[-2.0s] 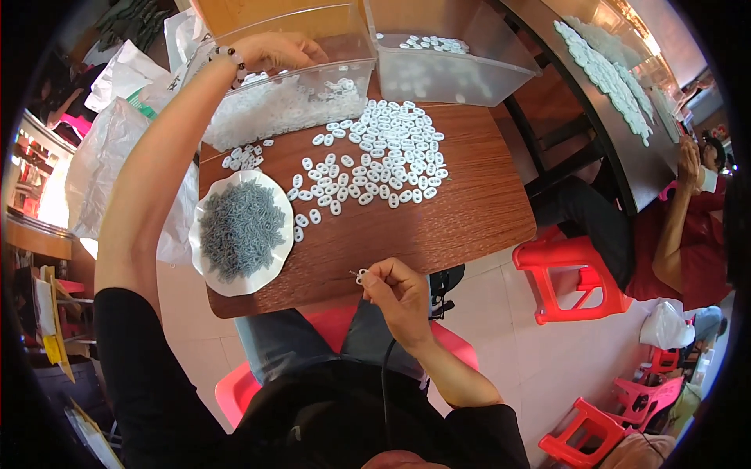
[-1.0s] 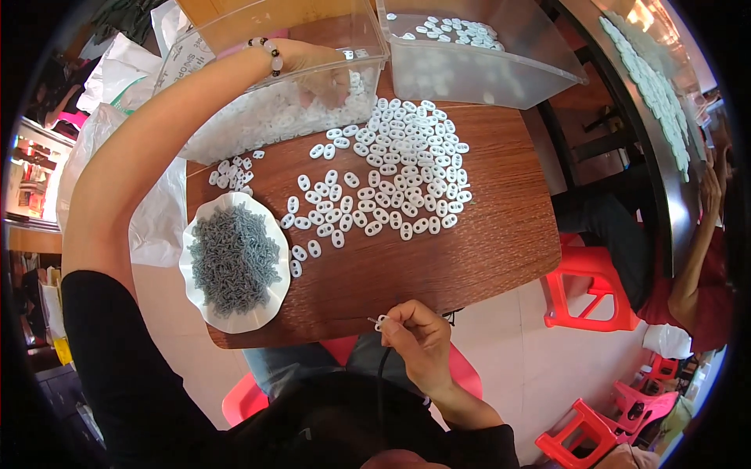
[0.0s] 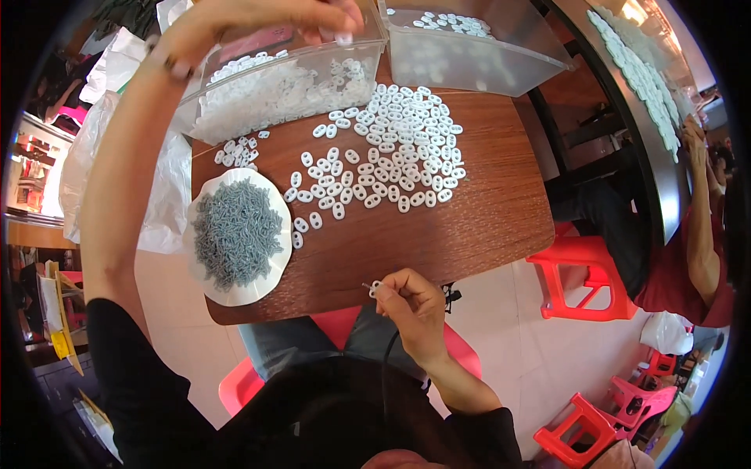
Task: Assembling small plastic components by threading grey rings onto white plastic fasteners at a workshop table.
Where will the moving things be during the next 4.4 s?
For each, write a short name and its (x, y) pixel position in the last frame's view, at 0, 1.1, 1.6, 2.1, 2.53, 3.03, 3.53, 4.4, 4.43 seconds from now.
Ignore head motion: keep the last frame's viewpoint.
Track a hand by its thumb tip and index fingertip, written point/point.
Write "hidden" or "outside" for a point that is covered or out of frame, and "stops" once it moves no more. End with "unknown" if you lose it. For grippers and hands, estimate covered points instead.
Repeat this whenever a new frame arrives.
small white plastic insert with grey spring: (375, 288) (397, 261) (397, 262) (397, 263) (403, 270) (403, 272) (403, 275) stops
left hand: (354, 29)/(359, 31) (339, 206)/(369, 197) (326, 172)/(334, 166) (303, 69)/(304, 59) (250, 77)/(250, 67) (309, 62)/(307, 64) (253, 71)/(250, 70) (286, 87)/(284, 85) (274, 88)/(272, 87)
right hand: (381, 289)/(380, 296) (408, 263)/(398, 269) unknown

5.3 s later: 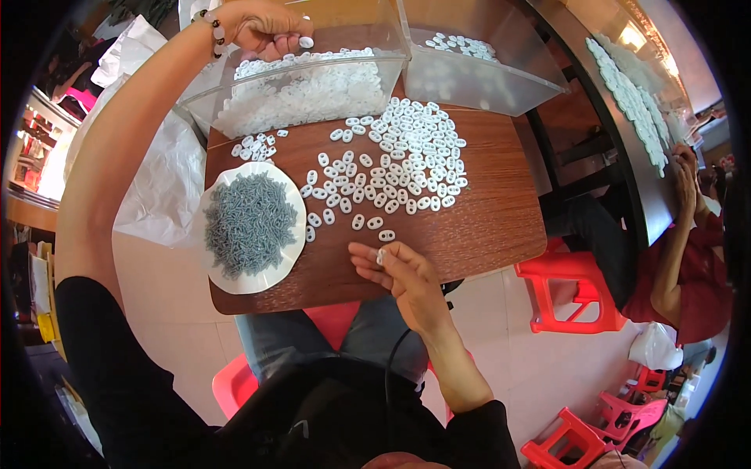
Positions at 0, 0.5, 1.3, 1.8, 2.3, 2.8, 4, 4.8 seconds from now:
small white plastic insert with grey spring: (381, 256) (408, 183) (363, 142) (341, 199) (396, 147) (401, 151) (407, 150) (426, 154)
handful of white oval shells: (299, 43) (282, 52) (284, 56) (272, 40) (288, 58) (368, 169) (365, 187) (365, 187)
left hand: (310, 38)/(297, 42) (295, 44)/(282, 52) (296, 44)/(287, 52) (283, 30)/(274, 40) (312, 57)/(294, 67) (368, 186)/(350, 184) (296, 136)/(296, 138) (314, 74)/(314, 76)
right hand: (387, 253)/(376, 261) (411, 184)/(404, 190) (369, 145)/(359, 145) (353, 191)/(341, 195) (403, 147)/(392, 153) (408, 150)/(398, 154) (415, 150)/(403, 155) (434, 154)/(421, 156)

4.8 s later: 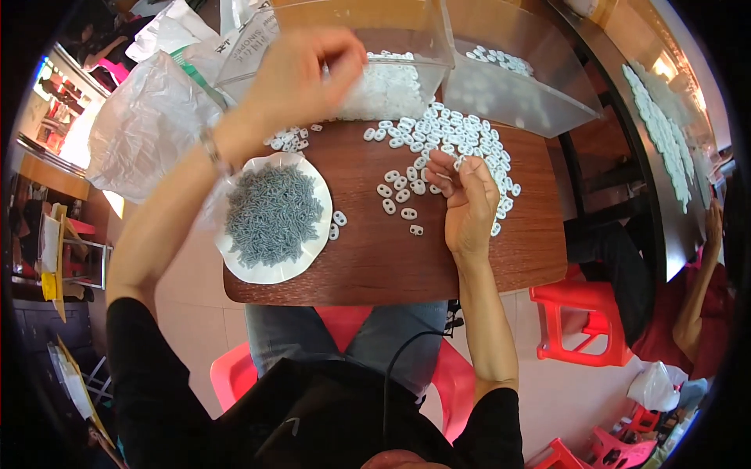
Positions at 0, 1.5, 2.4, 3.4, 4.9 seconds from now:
small white plastic insert with grey spring: (459, 163) (447, 172) (428, 175) (434, 173) (436, 181)
handful of white oval shells: hidden (319, 42) (392, 167) (412, 212) (404, 206)
left hand: (355, 70)/(354, 72) (336, 52)/(338, 46) (427, 173)/(427, 165) (428, 198)/(420, 188) (373, 185)/(376, 179)
right hand: (467, 164)/(454, 165) (454, 171)/(445, 179) (439, 174)/(429, 175) (442, 173)/(432, 177) (446, 183)/(442, 172)

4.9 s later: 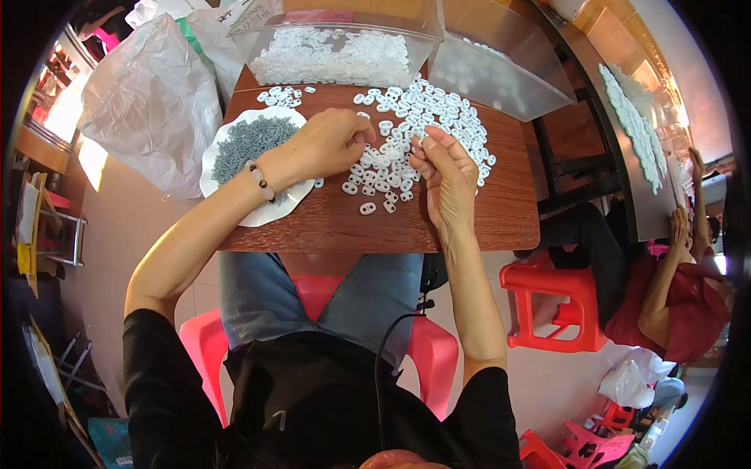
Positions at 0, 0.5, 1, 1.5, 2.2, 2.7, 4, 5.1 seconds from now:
small white plastic insert with grey spring: (421, 140) (418, 196) (411, 244) (390, 255) (377, 252) (375, 250) (386, 258) (419, 253)
left hand: (362, 140)/(365, 137) (395, 189)/(401, 196) (393, 236)/(395, 239) (377, 247)/(380, 247) (367, 241)/(368, 246) (367, 241)/(368, 246) (368, 258)/(372, 259) (370, 214)/(371, 203)
right hand: (431, 141)/(427, 133) (426, 201)/(425, 184) (419, 255)/(422, 239) (403, 266)/(406, 255) (383, 266)/(389, 267) (383, 263)/(386, 264) (391, 264)/(387, 269) (425, 255)/(416, 258)

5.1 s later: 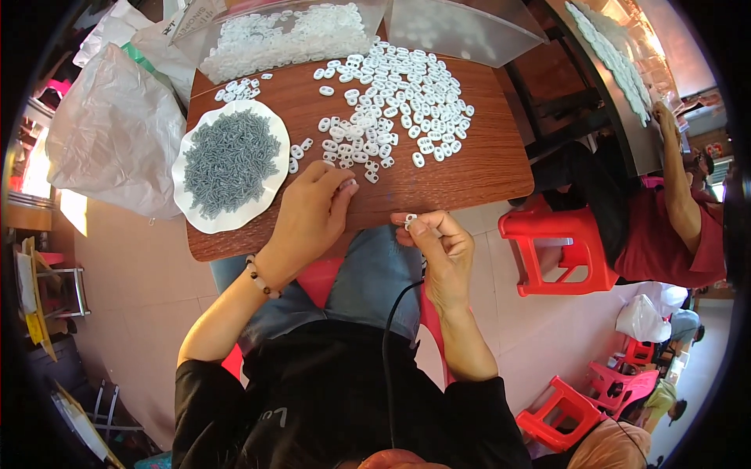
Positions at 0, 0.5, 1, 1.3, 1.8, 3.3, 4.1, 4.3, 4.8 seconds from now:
small white plastic insert with grey spring: (411, 220) (405, 234) (399, 242) (394, 244) (389, 245) (379, 284) (378, 287) (378, 286) (375, 261)
white oval two-hole shell: (349, 184) (373, 238) (370, 240) (368, 241) (369, 244) (373, 280) (373, 283) (374, 284) (373, 260)
left hand: (353, 189)/(351, 178) (365, 231)/(381, 232) (359, 237)/(376, 232) (357, 239)/(374, 236) (358, 243)/(370, 240) (363, 276)/(370, 289) (366, 280)/(376, 285) (367, 283)/(375, 289) (365, 263)/(374, 277)
right hand: (417, 221)/(409, 226) (413, 236)/(401, 237) (408, 244)/(399, 250) (399, 248)/(397, 254) (392, 249)/(392, 255) (375, 313)/(356, 259) (365, 314)/(356, 265) (363, 313)/(357, 267) (367, 279)/(361, 250)

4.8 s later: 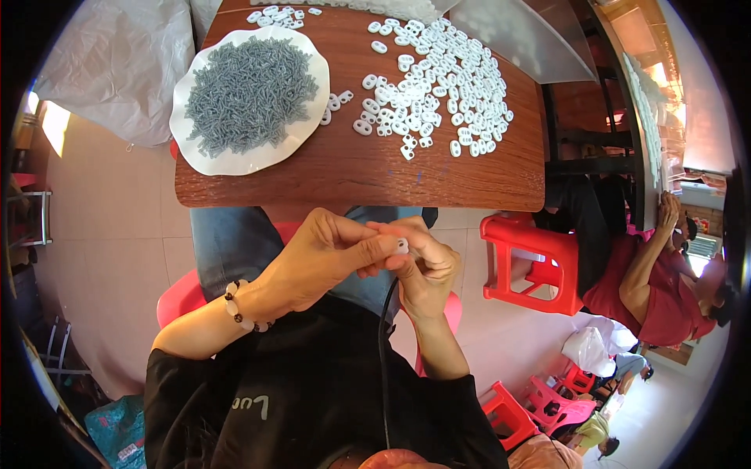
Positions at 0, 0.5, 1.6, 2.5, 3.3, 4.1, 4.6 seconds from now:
small white plastic insert with grey spring: (402, 247) (417, 229) hidden hidden hidden hidden hidden
white oval two-hole shell: (400, 245) (414, 225) hidden hidden hidden hidden hidden
small white plastic insert: (407, 152) (407, 152) (407, 152) hidden (355, 193) (396, 205) (387, 209)
left hand: (394, 248)/(396, 264) (401, 211)/(409, 236) (339, 209)/(352, 224) (348, 221)/(357, 229) (352, 198)/(352, 198) (264, 131)/(265, 112) (272, 108)/(270, 103)
right hand: (391, 266)/(384, 230) (409, 252)/(408, 194) (533, 49)/(533, 49) (415, 154)/(420, 152) (373, 213)/(374, 199) (398, 208)/(397, 200) (388, 211)/(388, 203)

